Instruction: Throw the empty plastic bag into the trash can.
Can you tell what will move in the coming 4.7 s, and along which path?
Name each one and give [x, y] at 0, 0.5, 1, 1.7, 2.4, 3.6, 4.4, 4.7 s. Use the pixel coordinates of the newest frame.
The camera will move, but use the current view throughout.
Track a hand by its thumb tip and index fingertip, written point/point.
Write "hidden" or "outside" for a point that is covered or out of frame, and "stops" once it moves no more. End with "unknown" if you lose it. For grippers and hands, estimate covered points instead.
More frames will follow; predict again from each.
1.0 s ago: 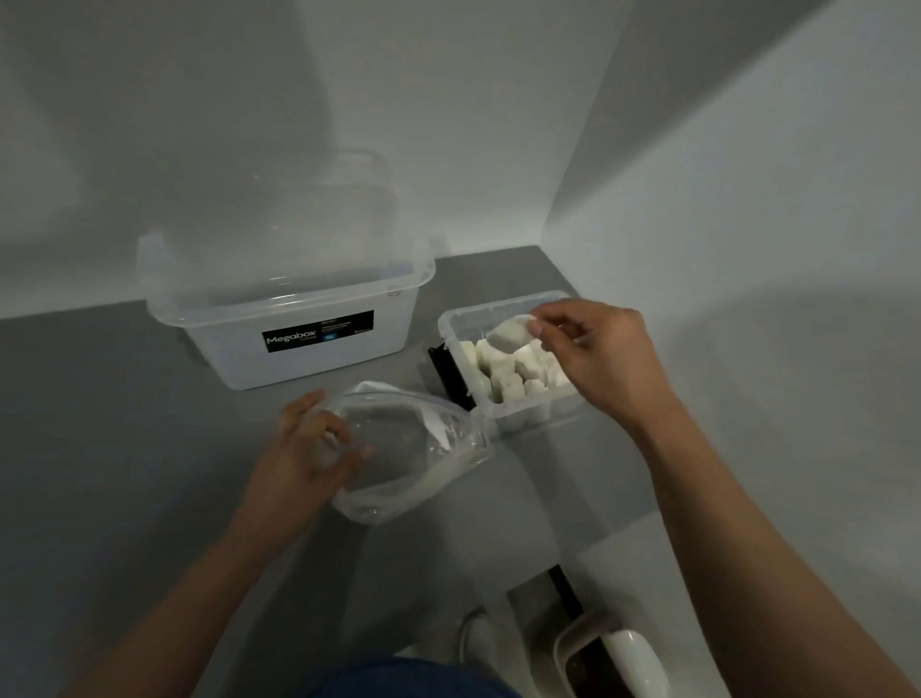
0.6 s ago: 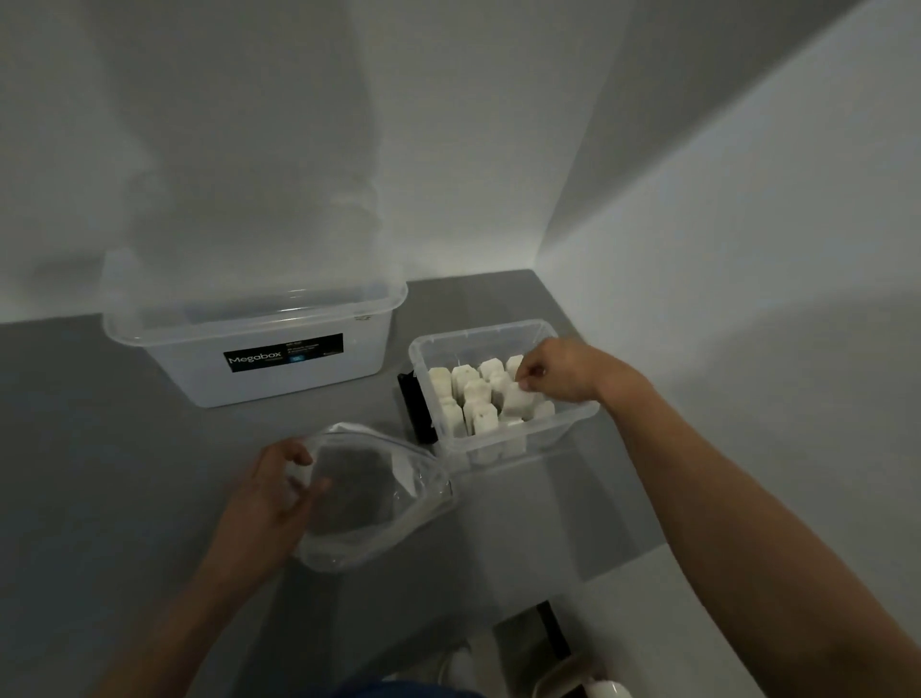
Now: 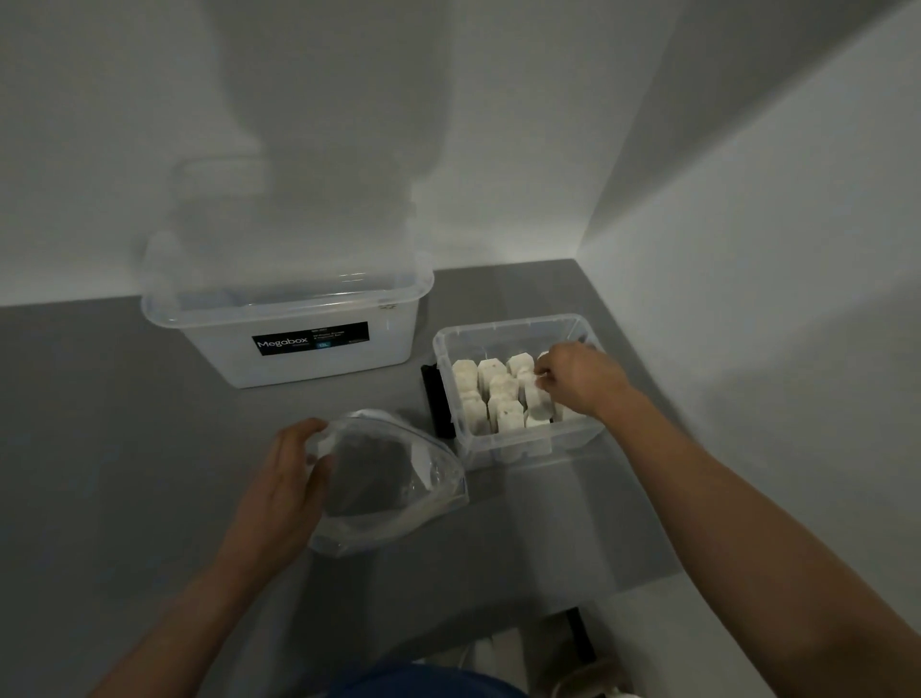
small white packet: [537, 393] [536, 391] [541, 389] [523, 288] [514, 261] hidden hidden hidden
small clear plastic box: [518, 391] [518, 391] [520, 388] [504, 307] [490, 274] [498, 268] stops
clear plastic bag: [383, 482] [357, 457] [357, 457] [357, 457] [357, 457] [358, 464] [507, 581] outside
left hand: [328, 462]/[331, 430] [335, 441]/[313, 405] [512, 442]/[453, 369] [487, 321]/[446, 284] [475, 282]/[437, 258] [334, 459]/[340, 462] [536, 548]/[537, 523] [651, 673]/[685, 637]
right hand: [540, 379]/[537, 377] [611, 380]/[615, 363] [591, 423]/[620, 372] [560, 302]/[583, 272] [540, 267]/[562, 250] [423, 493]/[423, 502] [517, 531]/[516, 526] outside

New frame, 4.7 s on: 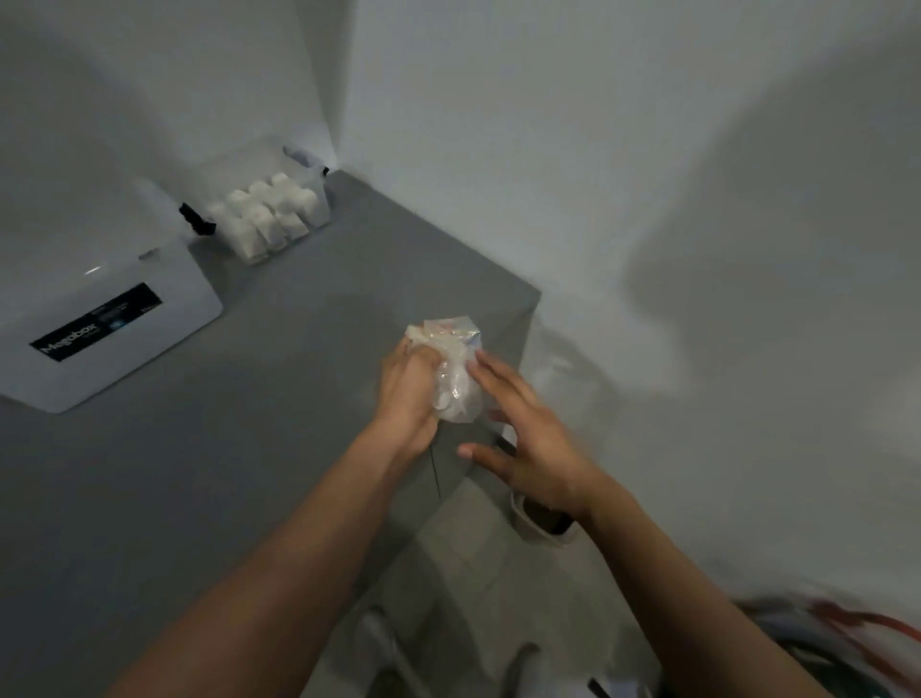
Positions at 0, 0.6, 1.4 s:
clear plastic bag: [450, 368] [585, 474] [542, 500]
left hand: [441, 366]/[453, 335] [555, 436]/[542, 436] [527, 523]/[522, 490]
right hand: [462, 442]/[471, 360] [602, 501]/[606, 483] [542, 518]/[549, 504]

